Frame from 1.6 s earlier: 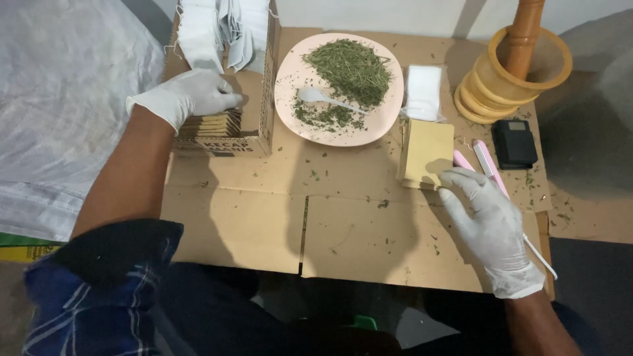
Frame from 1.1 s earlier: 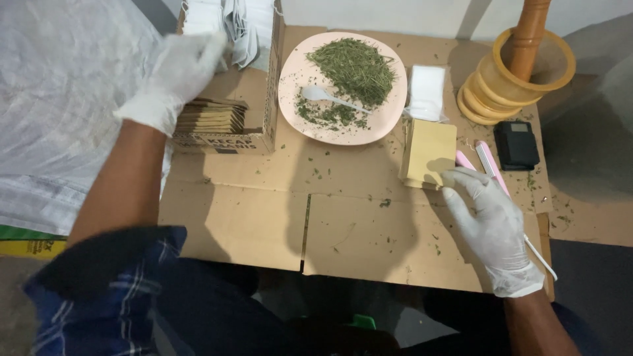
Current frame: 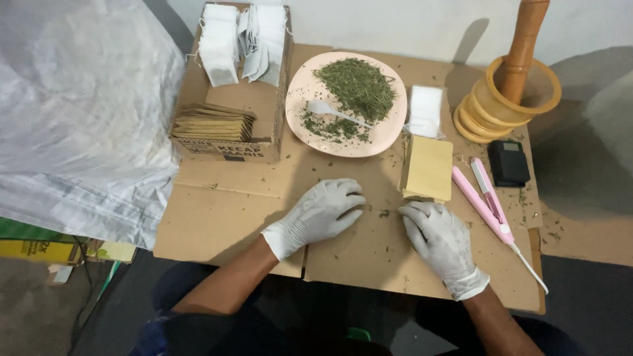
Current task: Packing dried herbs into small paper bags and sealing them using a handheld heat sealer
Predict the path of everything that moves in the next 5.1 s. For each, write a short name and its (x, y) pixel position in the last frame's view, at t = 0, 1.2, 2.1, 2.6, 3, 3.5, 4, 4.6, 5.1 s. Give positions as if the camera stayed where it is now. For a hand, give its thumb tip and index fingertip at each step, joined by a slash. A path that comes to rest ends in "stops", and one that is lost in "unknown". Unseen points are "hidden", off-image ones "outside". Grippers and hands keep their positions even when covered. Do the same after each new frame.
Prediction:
white filled tea bag with string: (255, 63) (261, 58) (329, 126) (384, 219) (408, 206) (397, 217) (388, 210) (386, 213) (386, 218)
pink handheld heat sealer: (485, 203) (485, 203) (485, 203) (485, 203) (485, 203) (485, 203) (485, 203) (494, 195) (498, 228)
left hand: (362, 212)/(361, 204) (252, 57)/(247, 61) (312, 124)/(317, 132) (363, 208)/(364, 206) (325, 169)/(324, 173) (388, 246)/(387, 187) (374, 224)/(371, 168) (368, 224)/(372, 170) (363, 233)/(375, 180)
right hand: (406, 224)/(402, 210) (408, 222)/(403, 208) (410, 207)/(409, 186) (388, 204)/(384, 196) (419, 187)/(415, 183) (407, 201)/(404, 197) (412, 206)/(419, 187) (475, 208)/(507, 187) (503, 251)/(486, 219)

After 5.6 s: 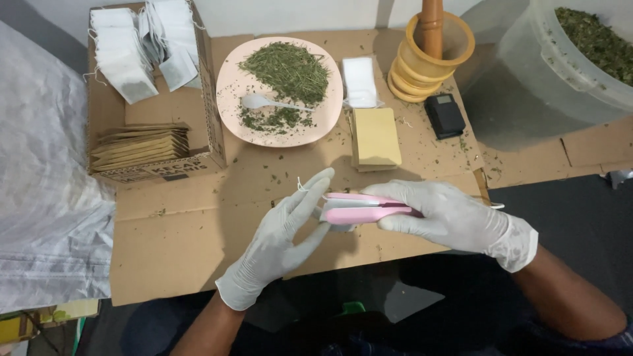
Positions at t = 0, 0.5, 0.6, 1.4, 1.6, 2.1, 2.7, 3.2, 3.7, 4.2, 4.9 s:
pink handheld heat sealer: (369, 209) (364, 210) (365, 210) (360, 215) (360, 216) (357, 216) (356, 213) (348, 211) stops
left hand: (326, 229)/(328, 178) (328, 222)/(329, 176) (329, 222)/(330, 178) (332, 231)/(329, 192) (332, 231)/(332, 198) (330, 228)/(332, 198) (329, 224)/(331, 198) (327, 221)/(328, 196) stops
right hand: (389, 226)/(369, 193) (377, 220)/(356, 195) (377, 219)/(357, 196) (372, 225)/(357, 200) (372, 228)/(356, 202) (367, 228)/(351, 195) (362, 222)/(354, 200) (354, 222)/(350, 197) (353, 222)/(346, 200) (354, 218)/(346, 198) (352, 226)/(346, 207)

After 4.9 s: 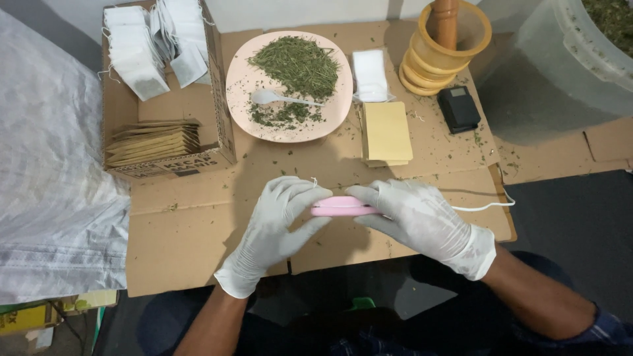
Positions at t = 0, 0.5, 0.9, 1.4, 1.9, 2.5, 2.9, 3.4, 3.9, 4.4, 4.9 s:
white filled tea bag with string: hidden hidden (336, 214) (335, 206) (334, 209) (334, 209) (333, 209) (332, 207) (332, 209) (334, 210) (324, 191)
pink handheld heat sealer: (353, 207) (353, 212) (354, 201) (352, 192) (351, 193) (351, 193) (352, 193) (351, 191) (352, 191) (353, 195) (411, 151)
left hand: (330, 219)/(331, 191) (329, 230)/(327, 177) (321, 212)/(290, 147) (328, 208)/(330, 205) (330, 207)/(331, 215) (329, 206)/(329, 217) (328, 206)/(329, 217) (330, 206)/(331, 209) (330, 203)/(330, 215) (329, 203)/(328, 215) (317, 194)/(320, 203)
right hand: (359, 220)/(353, 201) (362, 225)/(351, 206) (360, 213)/(346, 202) (360, 201)/(348, 204) (360, 201)/(348, 203) (360, 201)/(347, 198) (359, 202)/(346, 194) (358, 201)/(346, 192) (356, 200)/(344, 184) (356, 206)/(343, 184) (408, 172)/(410, 143)

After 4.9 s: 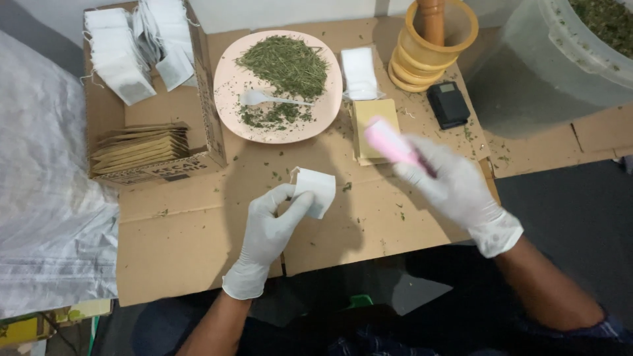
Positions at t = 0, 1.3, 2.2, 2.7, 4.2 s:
white filled tea bag with string: (315, 192) (308, 185) (308, 185) (331, 212) (320, 207)
pink handheld heat sealer: (400, 148) (416, 119) (427, 138) (434, 150) (434, 150)
brown paper pouch: (376, 119) (376, 119) (387, 120) (341, 170) (308, 180)
left hand: (308, 195)/(311, 203) (303, 193)/(305, 195) (303, 197)/(306, 197) (328, 224)/(327, 218) (316, 218)/(317, 215)
right hand: (397, 170)/(399, 140) (396, 166)/(402, 128) (402, 136)/(401, 126) (358, 167)/(354, 139) (343, 207)/(324, 207)

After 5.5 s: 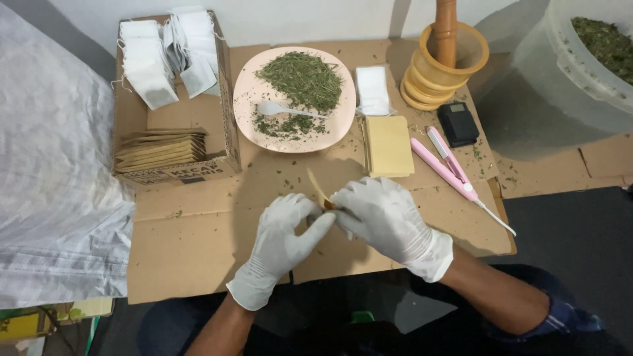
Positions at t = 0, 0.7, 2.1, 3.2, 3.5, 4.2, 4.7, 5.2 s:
white filled tea bag with string: (347, 229) (348, 238) hidden hidden hidden (333, 257) hidden hidden
brown paper pouch: (320, 192) (322, 198) (324, 206) (321, 227) (320, 227) (324, 227) (326, 228) (336, 228)
left hand: (334, 217)/(319, 224) (323, 208)/(309, 231) (328, 216)/(312, 230) (309, 210)/(313, 205) (308, 211)/(313, 195) (308, 206)/(315, 194) (314, 206)/(317, 181) (351, 264)/(348, 192)
right hand: (334, 216)/(340, 211) (328, 225)/(342, 220) (334, 214)/(347, 210) (357, 236)/(340, 231) (346, 238)/(337, 231) (340, 234)/(329, 224) (343, 237)/(327, 219) (365, 233)/(337, 208)

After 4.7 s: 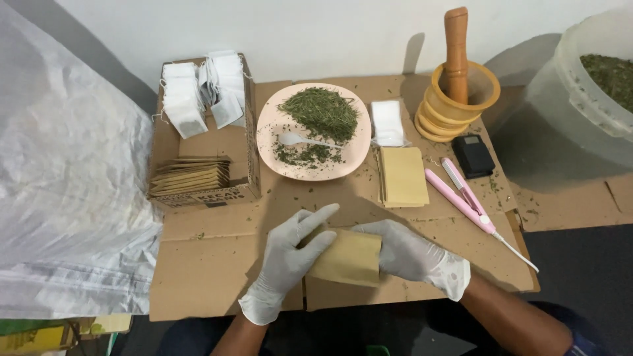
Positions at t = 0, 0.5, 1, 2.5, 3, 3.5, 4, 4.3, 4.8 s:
white filled tea bag with string: hidden hidden hidden (365, 212) (356, 203) (347, 205) (340, 209) (340, 211) (339, 215)
brown paper pouch: (344, 256) (354, 257) (352, 253) (338, 236) (335, 232) (329, 226) (324, 226) stops
left hand: (333, 234)/(336, 211) (369, 293)/(365, 222) (370, 276)/(363, 222) (363, 264)/(335, 198) (360, 256)/(327, 194) (355, 245)/(320, 192) (352, 239)/(312, 192) (351, 239)/(314, 197) (345, 233)/(316, 204)
right hand: (361, 266)/(345, 248) (383, 263)/(355, 237) (366, 250)/(359, 243) (359, 225)/(358, 197) (352, 222)/(347, 191) (343, 224)/(338, 200) (331, 215)/(345, 212) (337, 223)/(335, 198) (342, 220)/(345, 211)

